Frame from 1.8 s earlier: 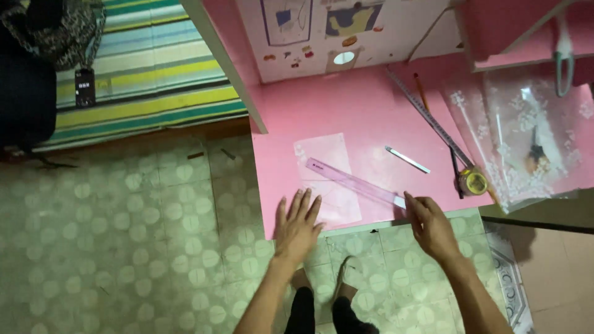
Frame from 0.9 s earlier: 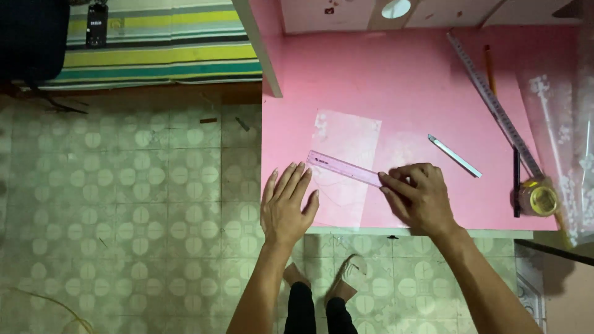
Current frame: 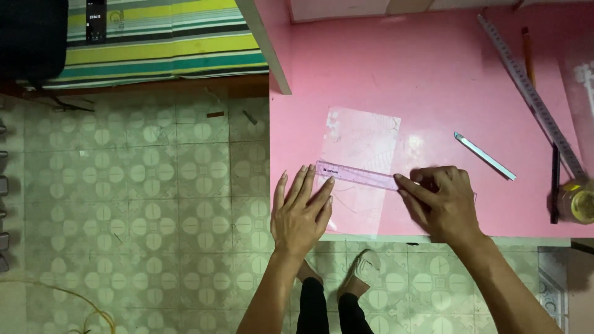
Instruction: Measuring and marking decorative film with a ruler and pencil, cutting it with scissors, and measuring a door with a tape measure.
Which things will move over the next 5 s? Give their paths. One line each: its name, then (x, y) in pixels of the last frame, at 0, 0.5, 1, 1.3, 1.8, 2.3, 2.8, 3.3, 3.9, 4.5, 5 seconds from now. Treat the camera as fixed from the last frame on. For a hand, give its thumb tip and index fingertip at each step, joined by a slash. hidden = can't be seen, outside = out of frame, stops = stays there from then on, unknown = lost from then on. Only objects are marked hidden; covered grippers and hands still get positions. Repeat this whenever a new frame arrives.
pink transparent ruler: (395, 183) (396, 181) (396, 181) (396, 180) (395, 178) (399, 177) (403, 171) (407, 174) (410, 174) stops
small floral-patterned film piece: (355, 172) (355, 171) (355, 170) (355, 170) (354, 169) (309, 159) (369, 168) stops
left hand: (330, 194)/(335, 179) (329, 195)/(336, 179) (329, 195)/(336, 179) (330, 194)/(335, 179) (326, 192)/(329, 176) (290, 191)/(289, 170) (342, 198)/(350, 179) (346, 181)/(329, 159) (346, 179)/(333, 157) stops
right hand: (402, 188)/(394, 177) (403, 187)/(392, 177) (404, 186)/(393, 176) (405, 186)/(393, 175) (405, 185)/(401, 174) (408, 184)/(403, 174) (413, 177)/(408, 168) (418, 184)/(409, 172) (412, 180)/(408, 169) (415, 178)/(413, 167) (415, 178)/(412, 167)

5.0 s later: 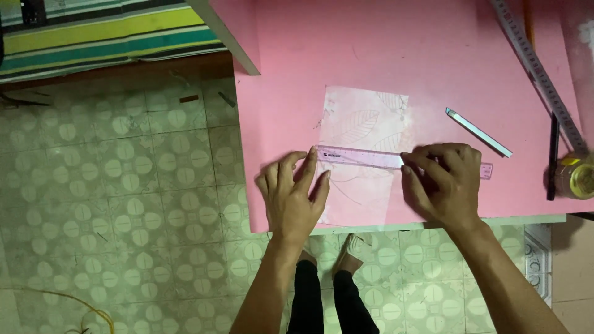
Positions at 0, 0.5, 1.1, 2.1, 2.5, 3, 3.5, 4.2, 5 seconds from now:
black pencil: (552, 158) (552, 158) (552, 158) (552, 158) (552, 158) (552, 158) (552, 158) (552, 158) (524, 133)
left hand: (329, 171)/(316, 150) (329, 172)/(315, 151) (326, 171)/(327, 154) (351, 188)/(347, 157) (352, 189)/(345, 157) (352, 189)/(345, 155) (352, 189)/(345, 155) (364, 190)/(380, 158) (372, 196)/(389, 164)
right hand: (404, 167)/(401, 154) (406, 167)/(402, 155) (408, 167)/(407, 157) (408, 168)/(409, 158) (408, 169)/(409, 157) (409, 169)/(409, 155) (408, 169)/(409, 156) (409, 170)/(411, 158) (528, 130)/(534, 121)

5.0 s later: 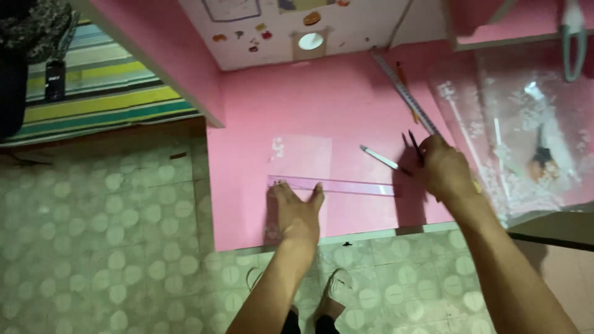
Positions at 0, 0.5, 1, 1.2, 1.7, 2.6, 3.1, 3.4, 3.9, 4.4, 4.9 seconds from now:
pink transparent ruler: (335, 186) (332, 186) (332, 186) (332, 186) (332, 185) (333, 185) (333, 185) (333, 186) (334, 185) (333, 192) (295, 194)
black pencil: (422, 161) (373, 168) (340, 165) (337, 164) (333, 165) (331, 166) (331, 166) (331, 166) (331, 167) (375, 231) (298, 252)
left hand: (308, 211)/(323, 188) (312, 211)/(320, 198) (310, 215)/(314, 212) (311, 215)/(314, 211) (312, 217)/(316, 209) (310, 218)/(314, 207) (310, 218)/(315, 210) (310, 217)/(314, 208) (311, 216)/(315, 207) (303, 224)/(313, 185) (275, 218)/(270, 195)
right hand: (420, 158)/(425, 152) (338, 155)/(339, 147) (298, 161)/(303, 170) (297, 161)/(303, 173) (295, 162)/(301, 174) (294, 161)/(300, 173) (295, 162)/(301, 174) (295, 163)/(302, 175) (294, 162)/(299, 174) (361, 207)/(362, 193) (288, 227)/(296, 219)

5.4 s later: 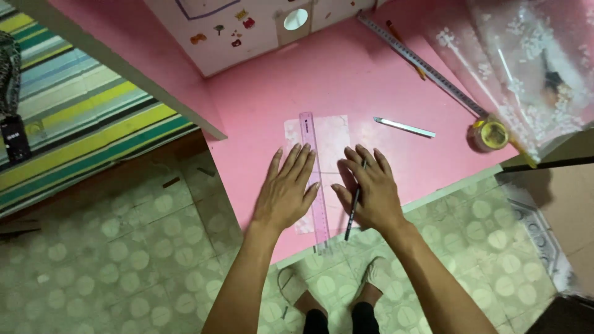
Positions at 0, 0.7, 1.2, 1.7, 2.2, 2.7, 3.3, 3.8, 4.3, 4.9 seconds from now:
pink transparent ruler: (315, 182) (313, 167) (316, 187) (312, 185) (310, 180) stops
black pencil: (355, 200) (353, 186) (359, 200) (340, 176) (337, 172) stops
left hand: (320, 185)/(315, 153) (317, 168)/(311, 137) (321, 190)/(313, 158) (313, 160)/(303, 131) (310, 156)/(298, 126) (305, 153)/(298, 126) stops
right hand: (331, 184)/(340, 162) (329, 173)/(337, 152) (333, 193)/(336, 173) (320, 164)/(323, 140) (317, 159)/(320, 137) (318, 159)/(321, 137) (308, 184)/(319, 140) stops

